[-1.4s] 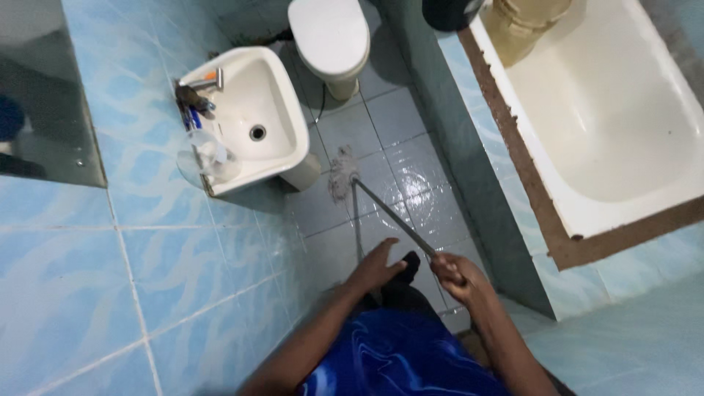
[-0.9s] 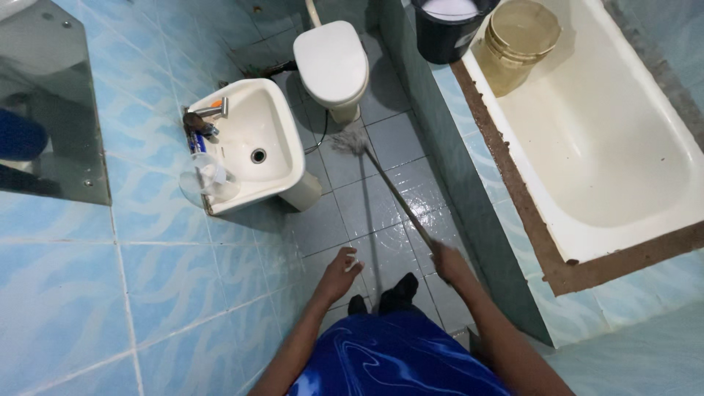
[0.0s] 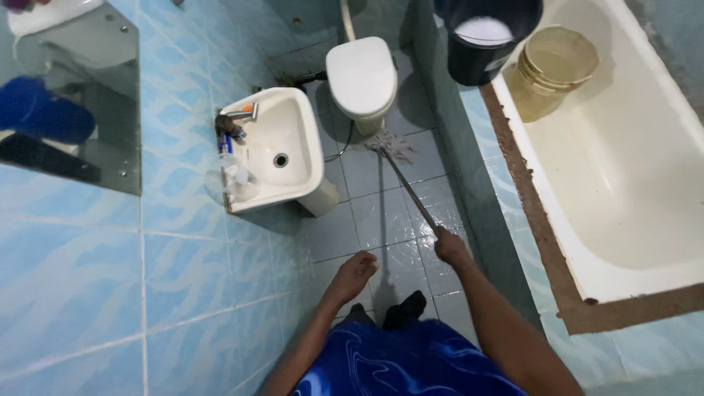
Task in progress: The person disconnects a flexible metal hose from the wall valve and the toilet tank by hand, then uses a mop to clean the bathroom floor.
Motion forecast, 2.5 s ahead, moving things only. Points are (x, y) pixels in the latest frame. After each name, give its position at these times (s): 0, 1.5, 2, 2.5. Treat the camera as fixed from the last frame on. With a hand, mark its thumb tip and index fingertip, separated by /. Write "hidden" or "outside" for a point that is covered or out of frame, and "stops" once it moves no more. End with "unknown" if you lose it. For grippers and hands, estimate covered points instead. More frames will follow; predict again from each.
long-handled string mop: (407, 185) (405, 179) (420, 245) (403, 311)
left hand: (375, 267)/(374, 261) (341, 94)/(341, 113) (400, 203)/(375, 204) (418, 237)/(395, 240)
right hand: (431, 233)/(430, 228) (332, 137)/(337, 136) (379, 204)/(373, 211) (392, 242)/(391, 245)

